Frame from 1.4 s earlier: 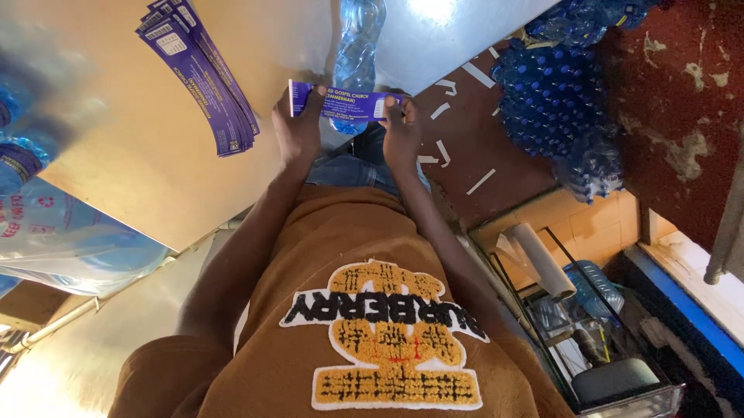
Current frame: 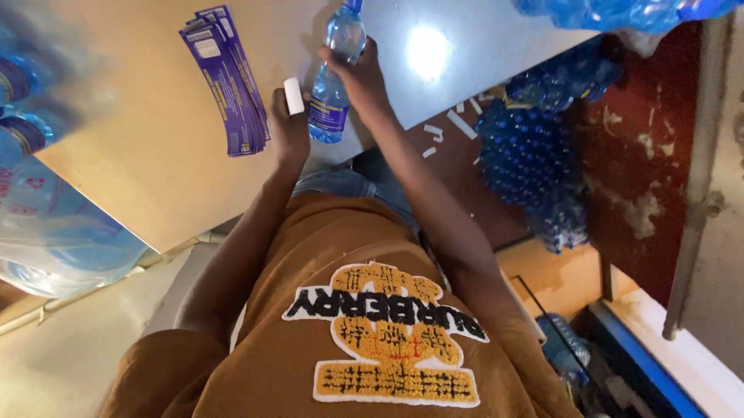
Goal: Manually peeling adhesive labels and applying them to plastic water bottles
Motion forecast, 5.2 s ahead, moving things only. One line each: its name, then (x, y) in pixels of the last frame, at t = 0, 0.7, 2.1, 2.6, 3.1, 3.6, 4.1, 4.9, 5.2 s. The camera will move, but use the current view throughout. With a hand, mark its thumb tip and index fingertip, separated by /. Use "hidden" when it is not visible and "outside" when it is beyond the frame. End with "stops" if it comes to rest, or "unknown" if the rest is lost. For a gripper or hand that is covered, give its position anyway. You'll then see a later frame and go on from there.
clear blue water bottle: (337, 72) (364, 63) (392, 115) (221, 138) (44, 131) (13, 135) stops
purple bottle label: (322, 113) (289, 131) (310, 189) hidden hidden hidden hidden (49, 136) (49, 136)
purple bottle label: hidden hidden hidden hidden hidden (246, 93) (211, 90) (291, 86) (305, 94)
left hand: (305, 94)/(302, 99) (357, 117)/(325, 84) (355, 189)/(342, 138) (266, 133)/(214, 101) (77, 103)/(25, 145) (100, 134)/(87, 142) (207, 64)/(222, 74) (268, 64)/(277, 64) (279, 68)/(280, 66)
right hand: (322, 54)/(347, 37) (444, 28)/(370, 3) (498, 39)/(442, 23) (244, 176)/(221, 102) (258, 78)/(270, 29) (235, 37)/(233, 29) (218, 71)/(229, 68) (309, 81)/(303, 78) (319, 89)/(316, 86)

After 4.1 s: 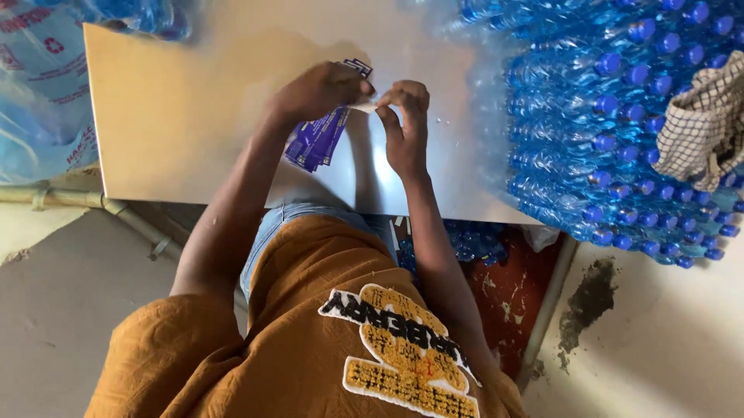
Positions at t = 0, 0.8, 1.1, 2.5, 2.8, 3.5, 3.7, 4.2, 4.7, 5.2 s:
purple bottle label: (349, 108) (431, 146) (434, 156) (473, 202) (475, 223) (480, 235) (482, 239) (473, 236) (476, 172) (508, 250)
left hand: (355, 91)/(359, 104) (431, 127)/(431, 130) (441, 134)/(442, 133) (484, 212)/(494, 189) (485, 212)/(490, 202) (489, 226)/(504, 224) (486, 225)/(494, 229) (485, 236)/(488, 221) (460, 151)/(453, 115) (511, 242)/(511, 240)
right hand: (381, 105)/(379, 106) (449, 152)/(440, 147) (443, 159)/(436, 155) (491, 197)/(479, 195) (495, 218)/(481, 220) (498, 228)/(498, 225) (501, 237)/(498, 234) (502, 245)/(498, 241) (483, 242)/(488, 237) (521, 261)/(524, 253)

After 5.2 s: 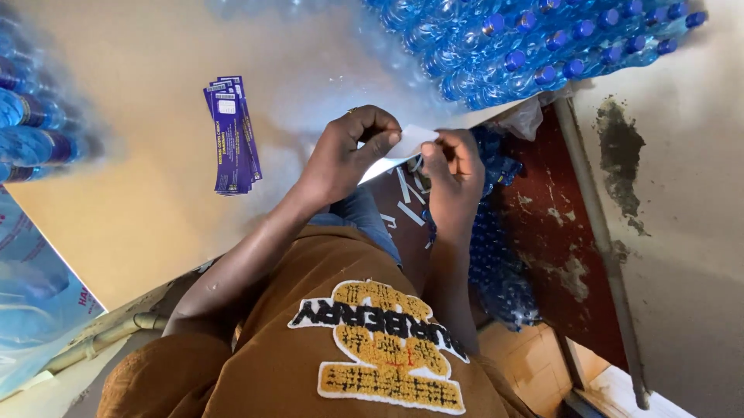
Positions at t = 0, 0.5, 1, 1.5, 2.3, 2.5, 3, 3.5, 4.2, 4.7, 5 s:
clear blue water bottle: hidden hidden hidden hidden hidden hidden (404, 89) (358, 118) stops
purple bottle label: (407, 143) (412, 140) (324, 62) (416, 159) (659, 275) (661, 315) (468, 178) (387, 125) (342, 165) stops
thin curled white backing strip: hidden hidden hidden hidden hidden hidden (352, 157) (329, 112) hidden hidden hidden
left hand: (396, 134)/(399, 132) (399, 148)/(399, 148) (300, 63)/(304, 67) (415, 146)/(416, 140) (380, 161)/(383, 167) (425, 129)/(416, 95) (411, 109)/(392, 95) (375, 168)/(345, 129) (345, 147)/(330, 158) (344, 138)/(334, 146) (341, 140)/(331, 145)
right hand: (425, 145)/(431, 137) (407, 150)/(429, 122) (423, 223)/(422, 221) (424, 162)/(425, 158) (679, 335)/(650, 340) (649, 344)/(644, 337) (495, 200)/(508, 204) (417, 144)/(431, 133) (369, 168)/(381, 180) (373, 170)/(373, 175) (375, 166)/(372, 173)

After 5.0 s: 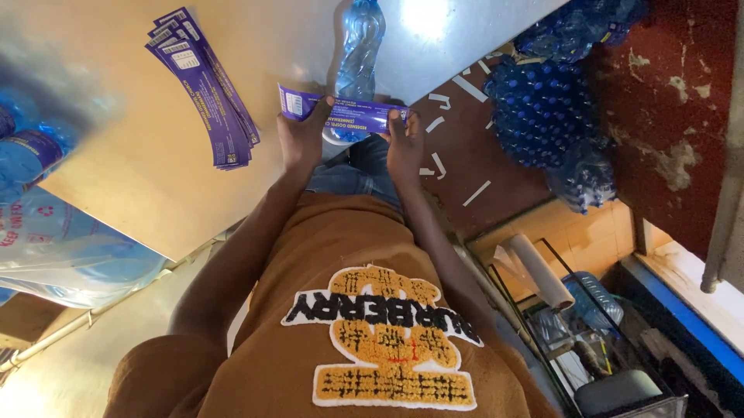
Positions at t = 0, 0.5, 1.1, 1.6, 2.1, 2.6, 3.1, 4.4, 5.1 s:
clear blue water bottle: (358, 64) (358, 64) (358, 64) (358, 64) (358, 64) (354, 61) (326, 60) (425, 116) (452, 170)
purple bottle label: (346, 113) (341, 110) (352, 112) (352, 104) (354, 104) (340, 100) (324, 98) (348, 163) (382, 194)
left hand: (339, 95)/(329, 102) (328, 89)/(324, 102) (337, 90)/(332, 105) (341, 82)/(335, 100) (337, 84)/(331, 103) (317, 80)/(321, 86) (303, 81)/(317, 93) (388, 177)/(335, 138) (410, 218)/(378, 164)
right hand: (395, 111)/(394, 111) (377, 101)/(378, 114) (396, 111)/(411, 102) (398, 105)/(412, 102) (397, 105)/(395, 106) (371, 100)/(368, 100) (356, 75)/(335, 89) (501, 52)/(406, 43) (534, 77)/(454, 82)

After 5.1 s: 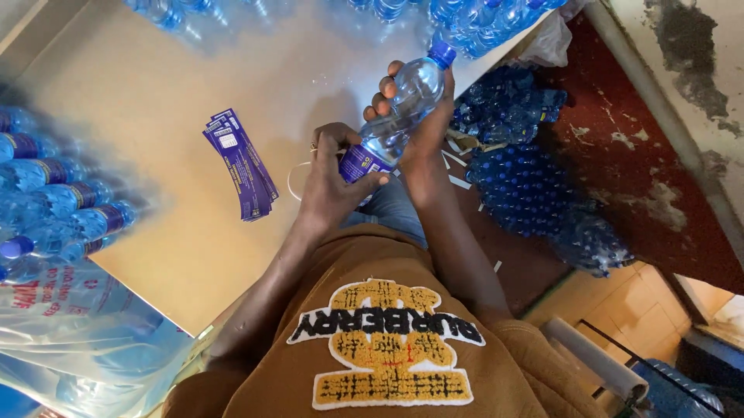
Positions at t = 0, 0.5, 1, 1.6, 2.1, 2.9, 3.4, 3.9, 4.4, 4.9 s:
clear blue water bottle: (401, 113) (358, 121) (151, 247) (97, 275) stops
purple bottle label: (364, 166) (329, 167) (165, 237) (115, 261) stops
purple bottle label: hidden hidden hidden hidden (236, 178) (246, 133) (274, 136) (283, 154) (284, 148) (303, 146)
left hand: (387, 177)/(356, 141) (336, 196)/(307, 140) (157, 240)/(125, 255) (107, 265)/(52, 297) (188, 221)/(170, 230) (234, 128)/(235, 122) (267, 135)/(269, 131) (278, 142)/(285, 138) (257, 130)/(268, 128) (315, 134)/(278, 122)
right hand: (446, 68)/(393, 72) (412, 67)/(354, 76) (252, 166)/(249, 142) (243, 155)/(247, 136) (228, 138)/(226, 136) (261, 124)/(260, 126) (282, 125)/(282, 118) (291, 134)/(289, 133) (299, 126)/(297, 128) (304, 124)/(304, 132)

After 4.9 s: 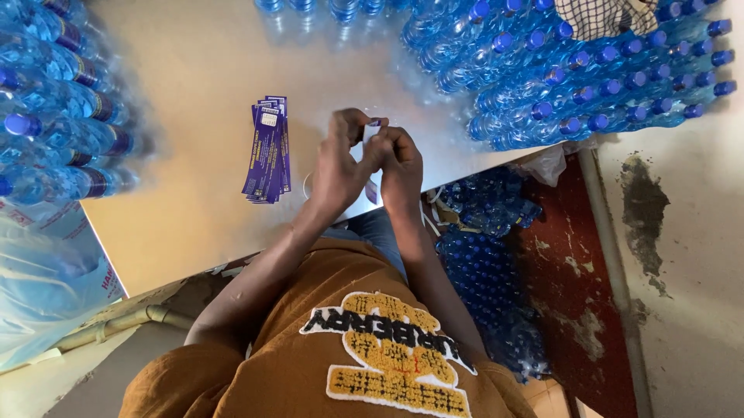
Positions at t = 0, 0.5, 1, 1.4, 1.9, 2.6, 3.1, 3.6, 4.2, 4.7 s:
purple bottle label: (372, 151) (607, 202) (461, 216) (411, 189) (412, 186) (437, 188) (448, 207) (435, 114) (471, 191) (447, 191)
left hand: (393, 145)/(365, 122) (381, 186)/(384, 181) (458, 209)/(461, 205) (450, 200)/(453, 192) (453, 210)/(453, 197) (446, 209)/(448, 188) (445, 198)/(451, 199) (414, 151)/(422, 144) (445, 99)/(434, 64) unknown
right hand: (381, 134)/(373, 141) (646, 233)/(631, 230) (484, 214)/(480, 209) (459, 207)/(463, 201) (457, 209)/(461, 204) (463, 199)/(462, 198) (468, 207)/(462, 199) (430, 260)/(440, 262) (485, 223)/(487, 221) (480, 199)/(478, 202)

